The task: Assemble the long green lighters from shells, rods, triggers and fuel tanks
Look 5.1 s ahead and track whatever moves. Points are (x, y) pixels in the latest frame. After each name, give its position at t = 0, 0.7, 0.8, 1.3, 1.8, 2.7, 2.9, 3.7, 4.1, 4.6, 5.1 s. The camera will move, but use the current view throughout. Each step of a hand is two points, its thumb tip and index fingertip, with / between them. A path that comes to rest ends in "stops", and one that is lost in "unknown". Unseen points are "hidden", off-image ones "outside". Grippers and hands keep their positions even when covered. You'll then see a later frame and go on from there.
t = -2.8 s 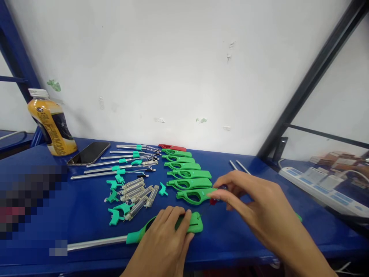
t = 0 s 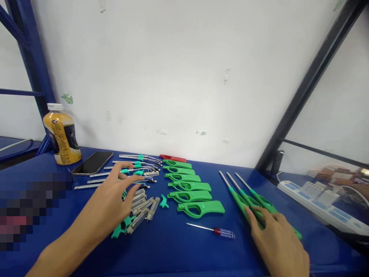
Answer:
green shell cover half: (203, 208) (202, 209) (203, 209) (202, 208) (202, 207) (220, 209) (219, 215) stops
green shell base half: hidden hidden hidden hidden (180, 204) (180, 243) (180, 243) (179, 246) stops
metal rod with teal collar and wires: (95, 185) (119, 183) (120, 183) (118, 178) (116, 179) (133, 205) (133, 208) (132, 235) (132, 248) stops
left hand: (139, 182)/(143, 180) (114, 186)/(112, 183) (113, 187)/(112, 182) (111, 180)/(110, 181) (111, 174)/(114, 174) (115, 203)/(121, 202) unknown
right hand: (247, 206)/(252, 209) (211, 213)/(209, 206) (211, 213)/(209, 205) (212, 210)/(207, 206) (212, 212)/(205, 205) (228, 215)/(224, 204) (225, 221)/(220, 211) (188, 255)/(181, 245) (189, 254)/(182, 247) stops

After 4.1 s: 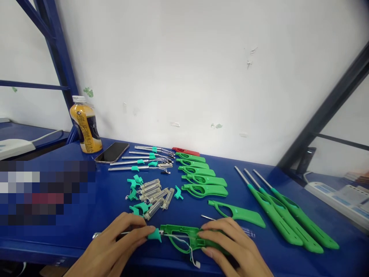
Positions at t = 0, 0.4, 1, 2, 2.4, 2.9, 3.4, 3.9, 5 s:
metal rod with teal collar and wires: (150, 233) (151, 231) (150, 233) (149, 234) (149, 233) (150, 235) (146, 231) (147, 231) (126, 229)
teal plastic trigger: (135, 210) (135, 210) (135, 210) (135, 210) (135, 210) (135, 210) (135, 210) (142, 208) (187, 241)
left hand: (138, 238)/(155, 227) (145, 237)/(157, 228) (138, 240)/(158, 231) (138, 240)/(172, 230) (143, 240)/(165, 233) (153, 237)/(164, 224) (140, 206)/(139, 202) (144, 205)/(139, 205) (169, 227)/(184, 234)
right hand: (204, 246)/(197, 238) (204, 247)/(199, 242) (204, 246)/(199, 241) outside/(201, 252) (202, 247)/(200, 245) (201, 247)/(198, 247) stops

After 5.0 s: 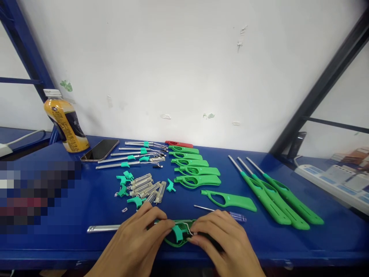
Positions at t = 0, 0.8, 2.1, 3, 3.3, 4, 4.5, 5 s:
teal plastic trigger: (178, 233) (179, 229) (181, 229) (185, 231) stops
left hand: (158, 221)/(175, 227) (166, 214)/(175, 224) (156, 218)/(179, 222) (177, 230)/(183, 228) (177, 230)/(180, 230) (176, 230)/(183, 228) (175, 231)/(183, 230) (172, 229)/(184, 230)
right hand: (191, 235)/(191, 236) (190, 235)/(190, 235) (193, 231)/(191, 233) (192, 234)/(192, 236) (195, 232)/(191, 237) (193, 230)/(194, 235) (190, 232)/(197, 238) (192, 232)/(197, 243)

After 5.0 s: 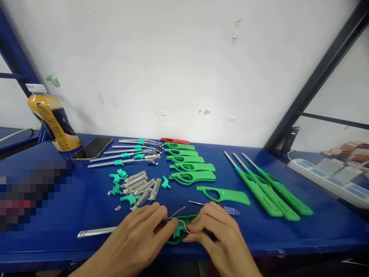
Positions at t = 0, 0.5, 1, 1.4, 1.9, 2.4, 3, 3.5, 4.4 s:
green shell base half: (187, 227) (187, 226) (185, 227) (185, 227) (184, 228) (184, 228) (184, 228) (186, 228) (180, 233)
metal rod with teal collar and wires: (108, 230) (107, 232) (105, 233) (104, 233) (131, 228) (131, 227) (131, 226) (132, 223) (136, 223)
left hand: (165, 226)/(177, 226) (166, 229)/(178, 226) (169, 226)/(179, 223) (164, 228)/(178, 222) (146, 229)/(160, 218) (144, 229)/(160, 220) (145, 228)/(160, 221) (149, 223)/(163, 217) (114, 194)/(116, 199)
right hand: (186, 229)/(190, 239) (185, 229)/(187, 235) (193, 228)/(181, 232) (193, 229)/(185, 228) (186, 233)/(185, 216) (186, 235)/(176, 209) (187, 231)/(181, 217) (193, 224)/(181, 220) (173, 190)/(154, 190)

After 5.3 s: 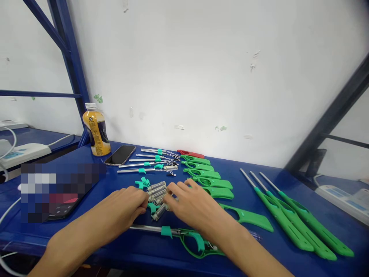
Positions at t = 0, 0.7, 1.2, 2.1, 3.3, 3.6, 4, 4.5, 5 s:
clear fuel tank: hidden (203, 190) (202, 191) (198, 200) (192, 201) (188, 203) (208, 196) (224, 215) (229, 218)
small metal valve lever: hidden hidden hidden (183, 195) (186, 200) (184, 202) (198, 197) hidden hidden
left hand: (137, 206)/(138, 214) (153, 201)/(151, 209) (171, 195)/(170, 196) (188, 190)/(182, 198) (190, 197)/(182, 210) (191, 198)/(181, 213) (194, 198)/(190, 216) (206, 226)/(211, 237) (206, 225)/(208, 237)

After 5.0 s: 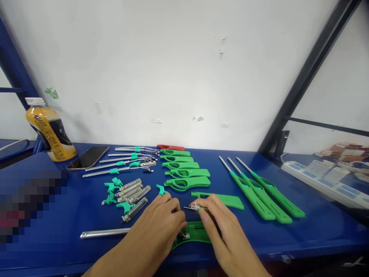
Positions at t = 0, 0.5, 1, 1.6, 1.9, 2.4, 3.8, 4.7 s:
clear fuel tank: (201, 207) (199, 215) (197, 218) (197, 220) stops
left hand: (181, 218)/(183, 229) (178, 213)/(185, 214) (178, 214)/(185, 219) (177, 216)/(186, 221) (175, 218)/(186, 223) (178, 216)/(184, 224) (179, 218)/(186, 226) (177, 216)/(184, 224)
right hand: (201, 214)/(191, 206) (197, 215)/(188, 211) (193, 219)/(189, 219) (192, 221)/(189, 220) (191, 223)/(188, 221) (192, 224)/(189, 221) (192, 226)/(188, 221) (194, 223)/(189, 219)

